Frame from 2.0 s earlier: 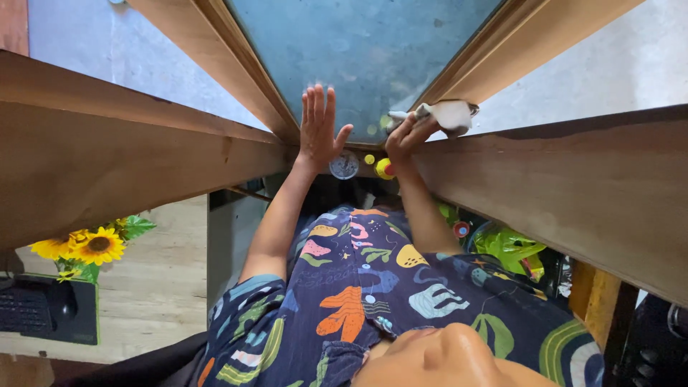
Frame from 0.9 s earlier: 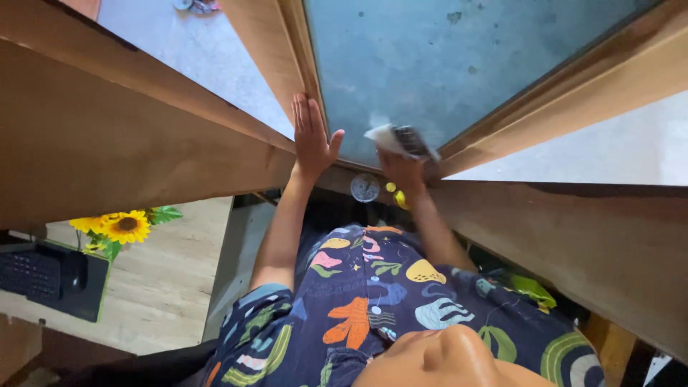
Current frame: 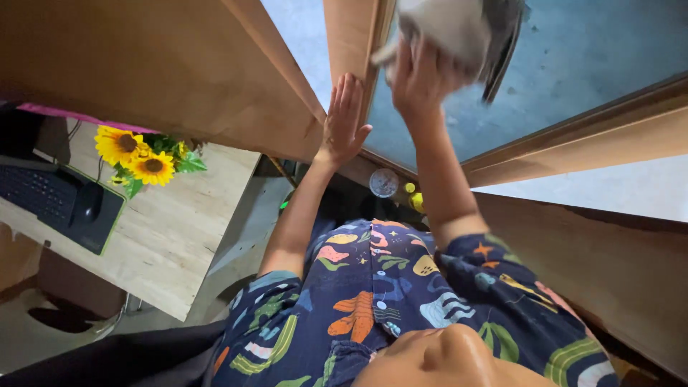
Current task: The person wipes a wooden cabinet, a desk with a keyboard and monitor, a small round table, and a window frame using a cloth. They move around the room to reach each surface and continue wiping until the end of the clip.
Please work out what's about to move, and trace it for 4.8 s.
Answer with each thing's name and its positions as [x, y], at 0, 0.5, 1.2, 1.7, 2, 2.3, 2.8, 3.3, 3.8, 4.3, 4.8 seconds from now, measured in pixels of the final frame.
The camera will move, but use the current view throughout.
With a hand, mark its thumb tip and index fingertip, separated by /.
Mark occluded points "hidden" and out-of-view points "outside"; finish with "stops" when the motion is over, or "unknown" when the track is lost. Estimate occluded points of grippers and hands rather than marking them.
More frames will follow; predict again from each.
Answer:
white and dark checkered cloth: [457, 34] [393, 105] [613, 67] [452, 111] [397, 125] [441, 105] [420, 143] [462, 88] [451, 128] [404, 83] [439, 12]
left hand: [372, 129]/[360, 83] [368, 129]/[358, 81] [395, 92]/[365, 23] [386, 101]/[362, 32] [378, 135]/[359, 91] [374, 140]/[358, 97] [375, 141]/[358, 102] [373, 136]/[354, 92] [374, 136]/[353, 94] [379, 126]/[356, 77] [378, 113]/[355, 59]
right hand: [401, 46]/[412, 34] [378, 115]/[374, 101] [570, 55]/[638, 61] unknown

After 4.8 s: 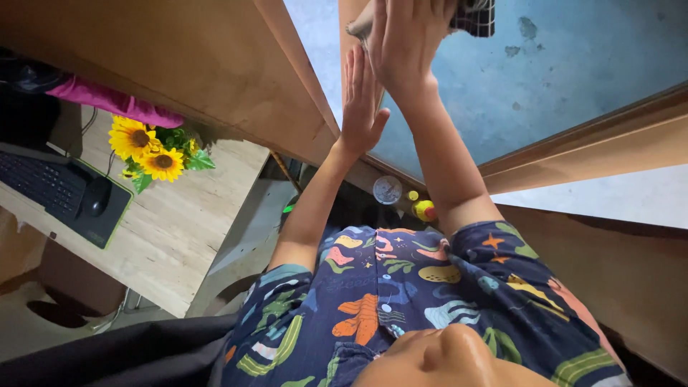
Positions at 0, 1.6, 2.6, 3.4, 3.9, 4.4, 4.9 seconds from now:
white and dark checkered cloth: [451, 15] [331, 94] [297, 43] [320, 92] [472, 36] [465, 108] [452, 144]
left hand: [388, 112]/[368, 59] [306, 131]/[269, 133] [316, 170]/[266, 129] [312, 164]/[262, 134] [363, 139]/[338, 112] [398, 115]/[380, 63] [406, 123]/[384, 74]
right hand: outside [328, 112]/[326, 94] [321, 115]/[311, 105] [315, 121]/[310, 109] [428, 63]/[421, 51] [442, 116]/[441, 116] [438, 151]/[432, 144]

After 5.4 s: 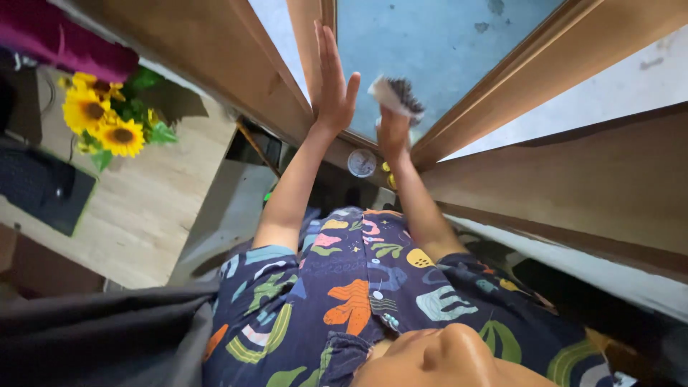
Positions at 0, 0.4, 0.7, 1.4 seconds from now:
white and dark checkered cloth: [397, 99] [380, 155] [382, 159] [373, 238]
left hand: [358, 75]/[328, 31] [360, 121]/[329, 86] [352, 154]/[317, 135] [333, 244]/[306, 241]
right hand: [388, 115]/[382, 90] [375, 149]/[380, 123] [382, 151]/[391, 118] [395, 270]/[373, 247]

